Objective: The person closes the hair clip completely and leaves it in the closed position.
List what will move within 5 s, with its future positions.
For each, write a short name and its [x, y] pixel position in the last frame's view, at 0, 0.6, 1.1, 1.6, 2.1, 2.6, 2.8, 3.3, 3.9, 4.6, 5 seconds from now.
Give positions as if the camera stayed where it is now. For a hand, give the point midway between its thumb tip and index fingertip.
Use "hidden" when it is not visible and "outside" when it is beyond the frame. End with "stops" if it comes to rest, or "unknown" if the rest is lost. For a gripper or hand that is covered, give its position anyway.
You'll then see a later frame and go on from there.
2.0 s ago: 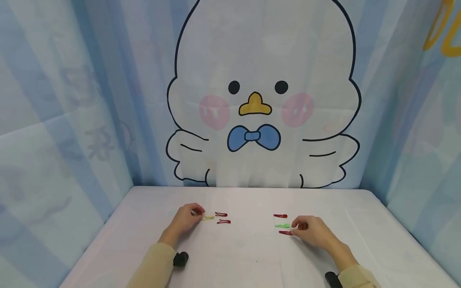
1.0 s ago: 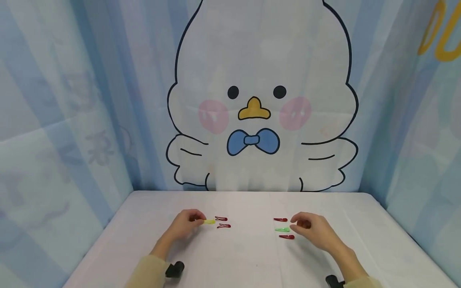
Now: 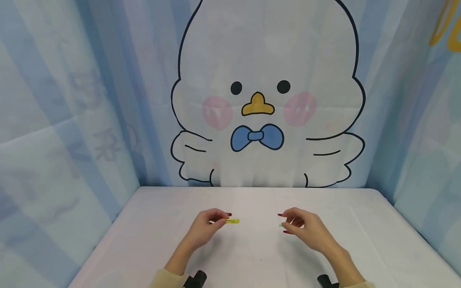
yellow hair clip: [232, 221] [241, 224] [248, 226] [253, 230] [252, 231] [254, 230] [252, 230] [255, 231] [270, 226] [284, 229] [289, 232]
left hand: [229, 218] [237, 221] [243, 221] [249, 226] [250, 231] [251, 228] [250, 228] [250, 228] [225, 216] [220, 219] [222, 219]
right hand: [283, 219] [279, 221] [272, 223] [259, 229] [260, 229] [260, 228] [258, 229] [257, 231] [275, 228] [288, 229] [291, 234]

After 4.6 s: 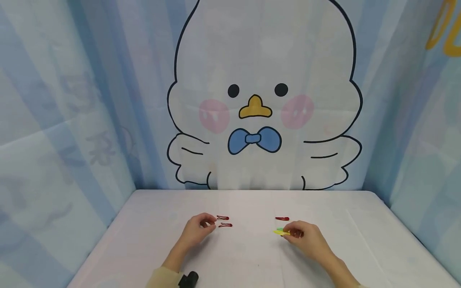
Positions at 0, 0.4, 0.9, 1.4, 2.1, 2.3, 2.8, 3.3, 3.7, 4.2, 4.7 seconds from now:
yellow hair clip: [282, 233] [287, 236] [287, 241] [288, 242] stops
red hair clip: [225, 225] [225, 225] [225, 225] [225, 225] [228, 228] [230, 225] [235, 227] [242, 225] [248, 226] [252, 230] [251, 232]
left hand: [217, 222] [219, 223] [220, 225] [221, 225] [224, 225] [225, 225] [230, 225] [236, 222] [241, 224] [245, 227] [245, 228]
right hand: [285, 233] [289, 237] [290, 241] [291, 238] [294, 232] [292, 232] [288, 228] [277, 226] [269, 225] [258, 229] [255, 232]

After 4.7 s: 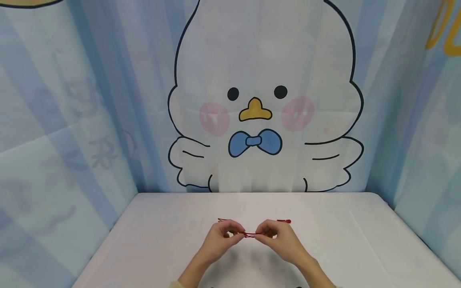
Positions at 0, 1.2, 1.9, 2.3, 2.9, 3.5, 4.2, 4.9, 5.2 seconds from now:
red hair clip: [251, 235] [250, 233] [249, 231] [248, 230] [257, 229] [270, 230] [282, 236] [282, 231] [280, 226]
left hand: [246, 231] [246, 231] [245, 228] [245, 228] [235, 225] [223, 220] [220, 216] stops
right hand: [256, 234] [254, 232] [253, 232] [254, 232] [262, 230] [274, 231] [285, 237] [285, 232] [283, 227]

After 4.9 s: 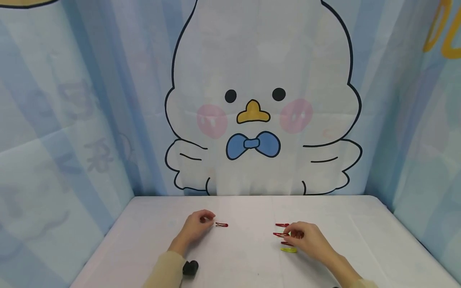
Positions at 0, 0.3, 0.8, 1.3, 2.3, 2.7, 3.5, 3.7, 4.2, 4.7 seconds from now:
red hair clip: [281, 235] [278, 230] [276, 226] [272, 224] [266, 227] [266, 227] [266, 227] [266, 227] [266, 227] hidden
red hair clip: [222, 225] [222, 225] [222, 224] [220, 222] [229, 221] [230, 220] [238, 220] [241, 221] [247, 224] [248, 229]
left hand: [216, 219] [218, 220] [219, 222] [218, 222] [227, 220] [227, 218] [235, 217] [236, 218] [241, 221] [245, 225]
right hand: [284, 235] [282, 230] [280, 226] [276, 224] [270, 226] [269, 225] [264, 216] [263, 217] [255, 222] [254, 226]

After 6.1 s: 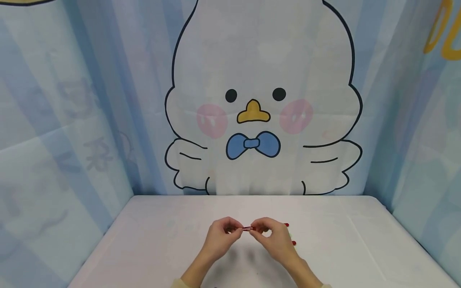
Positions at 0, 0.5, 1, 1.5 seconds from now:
red hair clip: [248, 229] [248, 229] [256, 225] [263, 225]
left hand: [244, 227] [244, 227] [240, 226] [234, 227]
right hand: [252, 228] [253, 230] [261, 225] [267, 225]

